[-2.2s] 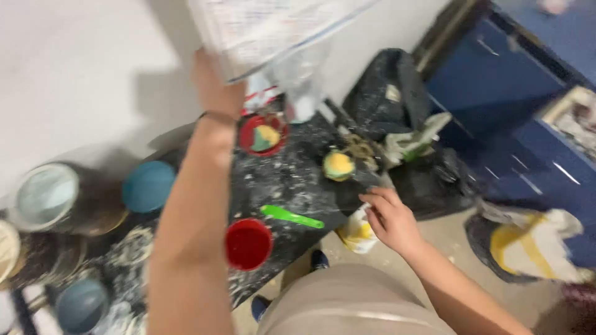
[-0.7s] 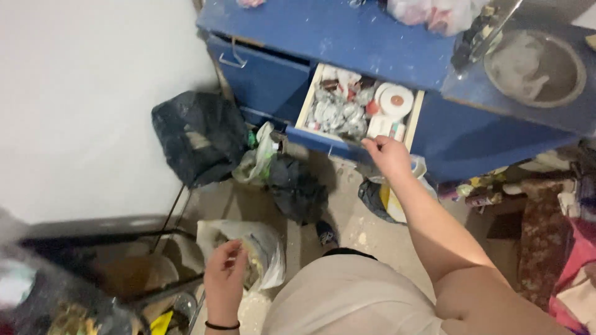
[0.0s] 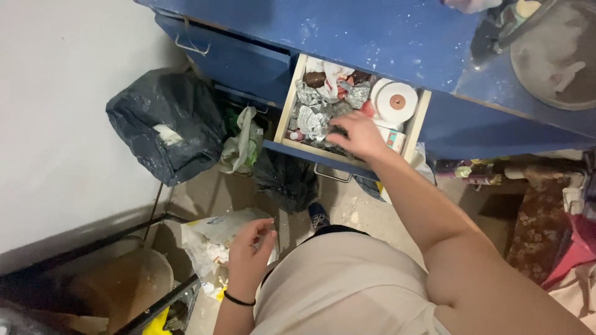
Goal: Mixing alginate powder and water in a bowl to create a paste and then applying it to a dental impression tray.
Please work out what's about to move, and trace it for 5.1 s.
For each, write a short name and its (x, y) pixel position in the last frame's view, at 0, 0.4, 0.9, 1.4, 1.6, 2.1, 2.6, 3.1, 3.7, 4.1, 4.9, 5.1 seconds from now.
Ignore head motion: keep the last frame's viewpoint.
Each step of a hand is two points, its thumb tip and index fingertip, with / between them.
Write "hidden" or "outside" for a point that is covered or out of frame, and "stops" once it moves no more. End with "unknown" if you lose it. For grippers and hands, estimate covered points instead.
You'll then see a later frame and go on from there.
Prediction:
U-shaped metal impression tray: hidden hidden (342, 108) (355, 112) (348, 116) (336, 106) (337, 104) (337, 104) (337, 104) (337, 104) (348, 117) (330, 135)
full-palate metal impression tray: (312, 122) (312, 122) (331, 115) (332, 127) (332, 127) (332, 127) (349, 131) (348, 115) (306, 110) stops
right hand: (325, 138)/(328, 124) (326, 120)/(331, 106) (353, 103)/(351, 110) (365, 101)/(371, 108) (365, 105)/(366, 103) (352, 110)/(346, 101) (353, 127)/(354, 127) (355, 112)/(355, 111) (351, 114)/(360, 110) (341, 119)/(354, 116) (366, 126)/(360, 119) (353, 134)/(348, 131)

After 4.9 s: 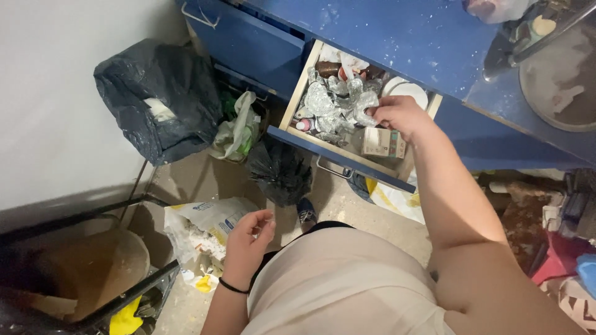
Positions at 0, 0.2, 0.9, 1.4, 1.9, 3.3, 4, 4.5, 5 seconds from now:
U-shaped metal impression tray: (364, 109) (350, 124) (188, 276) outside outside outside outside (290, 181) hidden
left hand: (271, 223)/(273, 215) (278, 211)/(278, 203) (189, 277)/(189, 269) outside outside outside outside outside outside
right hand: (379, 121)/(373, 113) (370, 126)/(364, 123) (207, 246)/(192, 238) outside outside outside outside (273, 185)/(285, 169) (92, 281)/(107, 287)

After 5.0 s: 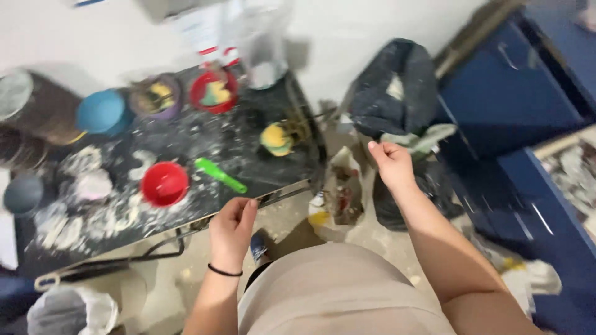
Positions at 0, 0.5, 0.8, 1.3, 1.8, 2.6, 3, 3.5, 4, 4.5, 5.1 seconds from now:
white and red alginate pouch: (209, 35) (209, 35) (205, 38) (63, 44) (31, 207) (194, 195) (221, 193) (220, 182) (212, 178) stops
left hand: (249, 202)/(255, 205) (138, 189)/(146, 187) (88, 187)/(98, 186) (11, 177)/(26, 176) outside (72, 178)/(78, 176) (141, 178)/(141, 173) (146, 180)/(144, 178) (146, 181)/(142, 179) (147, 178)/(143, 175) (140, 176)/(136, 172)
right hand: (373, 143)/(374, 155) (220, 35)/(215, 19) outside/(204, 4) (60, 8)/(51, 6) outside (180, 247)/(207, 209) (210, 223)/(228, 199) (215, 213)/(232, 185) (203, 206)/(223, 180) (200, 204)/(218, 179) (200, 201)/(219, 178)

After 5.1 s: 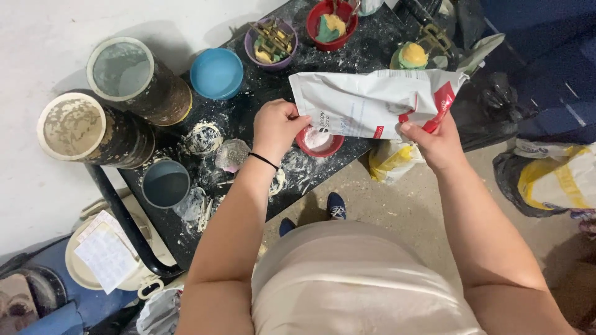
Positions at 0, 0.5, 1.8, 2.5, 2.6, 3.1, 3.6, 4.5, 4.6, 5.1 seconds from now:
white and red alginate pouch: (375, 104) (373, 103) (370, 104) (376, 99) (372, 99) (376, 100) (374, 98) (417, 109) (427, 108) outside
left hand: (310, 121)/(298, 121) (308, 122)/(296, 122) (308, 123)/(295, 126) (311, 119)/(299, 120) (309, 118)/(296, 121) (312, 120)/(300, 122) (310, 116)/(297, 117) (378, 86)/(376, 81) (401, 80)/(400, 76) outside
right hand: (398, 125)/(416, 94) (398, 123)/(414, 93) (395, 126)/(413, 98) (395, 122)/(414, 95) (395, 121)/(413, 95) (400, 122)/(417, 96) (396, 121)/(412, 95) (399, 146)/(393, 137) (398, 150)/(388, 144) (420, 145)/(413, 127)

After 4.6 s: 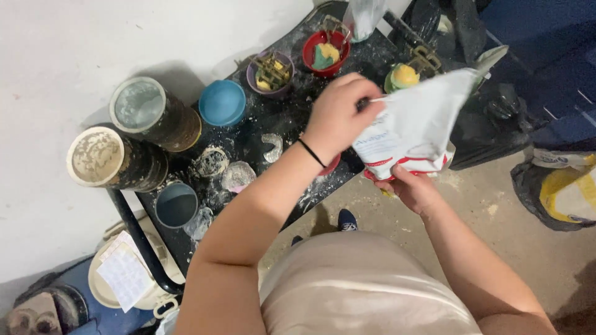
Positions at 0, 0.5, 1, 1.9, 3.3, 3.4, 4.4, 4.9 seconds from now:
red mixing bowl: (331, 165) (331, 165) (331, 165) (316, 153) (208, 201) (213, 191) (267, 165) (264, 166)
bright blue water bowl: (222, 102) (222, 102) (222, 102) (222, 102) (221, 103) (233, 107) (288, 130) (286, 130)
white and red alginate pouch: (412, 126) (383, 5) outside (314, 1) (279, 23) stops
left hand: (380, 102)/(380, 99) outside outside outside (184, 223)/(192, 204) (192, 212)/(198, 193) (247, 175)/(253, 161) (244, 176)/(252, 165)
right hand: (392, 165)/(383, 160) (413, 160)/(406, 143) (430, 148)/(423, 138) (332, 146)/(328, 141) (241, 125)/(248, 112) (257, 130)/(265, 115) (317, 160)/(328, 143) (316, 161)/(326, 144)

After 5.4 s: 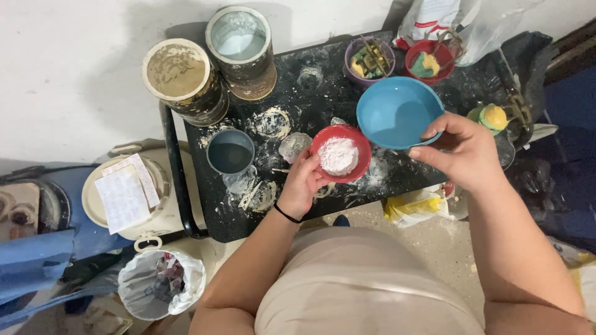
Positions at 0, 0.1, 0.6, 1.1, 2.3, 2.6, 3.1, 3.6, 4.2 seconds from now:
red mixing bowl: (340, 154) (339, 155) (329, 155) (332, 156) (314, 185) (303, 188) (331, 172) (368, 164) (358, 166)
bright blue water bowl: (400, 113) (397, 111) (379, 121) (381, 131) (319, 72) stops
green plastic spatula: (427, 155) (427, 155) (427, 155) (427, 155) (427, 155) (427, 155) (416, 145) (385, 157) (365, 171)
left hand: (319, 155)/(324, 144) (318, 156)/(323, 145) (309, 160)/(310, 149) (314, 160)/(314, 150) (294, 181)/(297, 166) (282, 186)/(288, 166) (316, 180)/(328, 170) (347, 148)/(371, 138) (340, 146)/(361, 146)
right hand: (413, 154)/(427, 139) (411, 152)/(424, 137) (392, 156)/(406, 144) (393, 166)/(408, 152) (317, 98)/(330, 93) (309, 93)/(320, 87) (425, 158)/(434, 153) (405, 155)/(405, 154) (384, 164)/(389, 174)

